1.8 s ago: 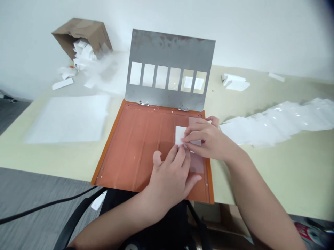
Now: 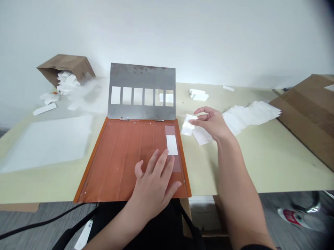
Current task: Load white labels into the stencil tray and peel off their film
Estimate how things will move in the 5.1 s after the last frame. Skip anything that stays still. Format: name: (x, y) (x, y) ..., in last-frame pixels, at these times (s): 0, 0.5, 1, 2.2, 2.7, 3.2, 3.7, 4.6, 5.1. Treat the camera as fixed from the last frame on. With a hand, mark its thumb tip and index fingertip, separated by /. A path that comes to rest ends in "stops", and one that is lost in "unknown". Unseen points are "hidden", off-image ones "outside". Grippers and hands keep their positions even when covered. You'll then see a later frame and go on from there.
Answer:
white label in clear film: (189, 125) (200, 134) hidden hidden hidden hidden hidden hidden hidden
left hand: (174, 178)/(173, 159) (176, 179)/(173, 161) (178, 181)/(175, 169) (185, 180)/(180, 158) (187, 180)/(180, 158) (190, 177)/(180, 156) stops
right hand: (188, 122)/(195, 115) (196, 127)/(196, 126) (177, 136)/(176, 136) (173, 142)/(175, 141) (175, 139)/(175, 142) (172, 142)/(177, 144) stops

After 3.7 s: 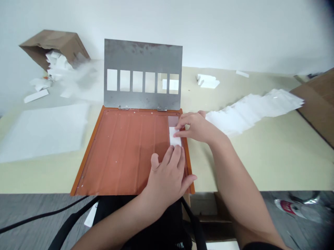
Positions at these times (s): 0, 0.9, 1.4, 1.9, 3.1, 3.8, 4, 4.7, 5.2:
right hand: (174, 134)/(180, 135) (173, 132)/(180, 136) (174, 132)/(180, 136) (178, 122)/(173, 123) (174, 131)/(178, 135) (173, 136)/(177, 140) (173, 136)/(177, 140) (176, 136)/(178, 141) (178, 139)/(178, 142)

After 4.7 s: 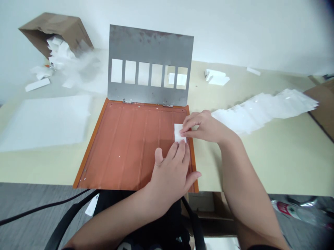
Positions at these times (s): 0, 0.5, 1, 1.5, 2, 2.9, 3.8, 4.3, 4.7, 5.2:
white label in clear film: (180, 133) (180, 133) (180, 134) (179, 133) (180, 134) (178, 132) (163, 136) (154, 148) (145, 151) (117, 184)
left hand: (201, 169)/(188, 145) (201, 169)/(188, 145) (200, 170)/(188, 144) (199, 172)/(187, 145) (197, 174)/(186, 148) (179, 157)/(179, 150) (161, 148)/(162, 140) (153, 146)/(151, 147) (142, 154)/(143, 148) (109, 184)/(116, 171)
right hand: (181, 133)/(184, 138) (183, 136)/(183, 139) (187, 133)/(178, 139) (186, 130)/(176, 134) (180, 129)/(182, 128) (175, 134)/(174, 125) (161, 145)/(158, 127) (149, 156)/(152, 132) (146, 150)/(147, 139) (134, 184)/(120, 151)

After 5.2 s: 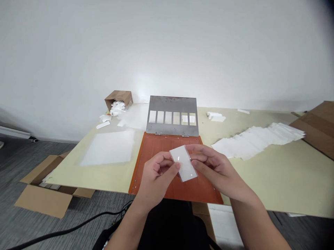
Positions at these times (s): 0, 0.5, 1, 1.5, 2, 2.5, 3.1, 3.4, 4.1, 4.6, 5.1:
white label in clear film: (183, 163) (187, 168) (191, 168) (193, 170) (188, 163) (187, 164) (180, 162) (181, 165) (181, 164) (181, 161) (180, 156)
left hand: (181, 162)/(179, 161) (184, 167)/(182, 165) (192, 176)/(188, 164) (192, 182)/(187, 159) (187, 173)/(177, 156) (187, 173)/(177, 158) (188, 170)/(184, 161) (185, 168)/(186, 164) (184, 168)/(186, 162) (185, 166)/(186, 161) (183, 164)/(184, 158)
right hand: (192, 161)/(184, 149) (200, 164)/(189, 151) (195, 167)/(190, 154) (199, 169)/(199, 154) (203, 168)/(199, 157) (200, 168)/(200, 168) (192, 163)/(191, 161) (190, 162)/(188, 160) (189, 160)/(186, 159) (188, 157)/(186, 161) (189, 157)/(186, 162)

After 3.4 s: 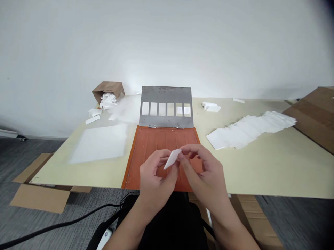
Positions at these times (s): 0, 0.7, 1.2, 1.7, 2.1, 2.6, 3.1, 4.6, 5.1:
white label in clear film: (172, 158) (173, 157) (173, 155) (172, 149) (172, 148) (171, 149) stops
left hand: (177, 162)/(177, 157) (176, 161)/(178, 156) (177, 159)/(178, 154) (175, 157)/(176, 151) (175, 156)/(175, 151) (171, 157)/(177, 153) stops
right hand: (182, 155)/(180, 153) (181, 153)/(178, 152) (180, 150)/(179, 154) (181, 150)/(179, 155) (181, 150)/(179, 156) (181, 151)/(180, 158) (182, 151)/(179, 159) (180, 153)/(177, 156) (182, 152)/(179, 155)

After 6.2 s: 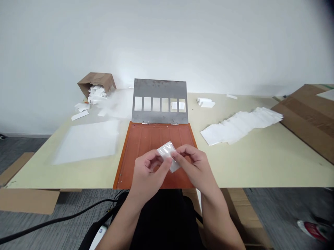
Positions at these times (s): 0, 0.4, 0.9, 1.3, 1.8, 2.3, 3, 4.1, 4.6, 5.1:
white label in clear film: (170, 156) (204, 132) (209, 132) (212, 132) (217, 134) stops
large clear backing sheet: (87, 142) (87, 142) (87, 142) (83, 144) (97, 129) (122, 125) (129, 126) (135, 126) (141, 128) (137, 131)
translucent film strip: hidden hidden hidden hidden (120, 126) (152, 123) (161, 120) (160, 125) (168, 133) (172, 144)
left hand: (171, 158)/(172, 159) (154, 152)/(154, 148) (107, 152)/(100, 146) (102, 152)/(100, 147) (94, 146)/(116, 138) (119, 148)/(138, 140) (123, 154)/(139, 145) (128, 148)/(139, 143) (129, 146)/(140, 143) (114, 135)/(121, 136)
right hand: (174, 152)/(174, 160) (205, 131)/(206, 137) (207, 134)/(206, 132) (211, 131)/(209, 132) (168, 158)/(168, 151) (159, 160)/(165, 149) (163, 161)/(161, 157) (167, 164)/(165, 159) (177, 158)/(174, 161) (190, 153)/(187, 157)

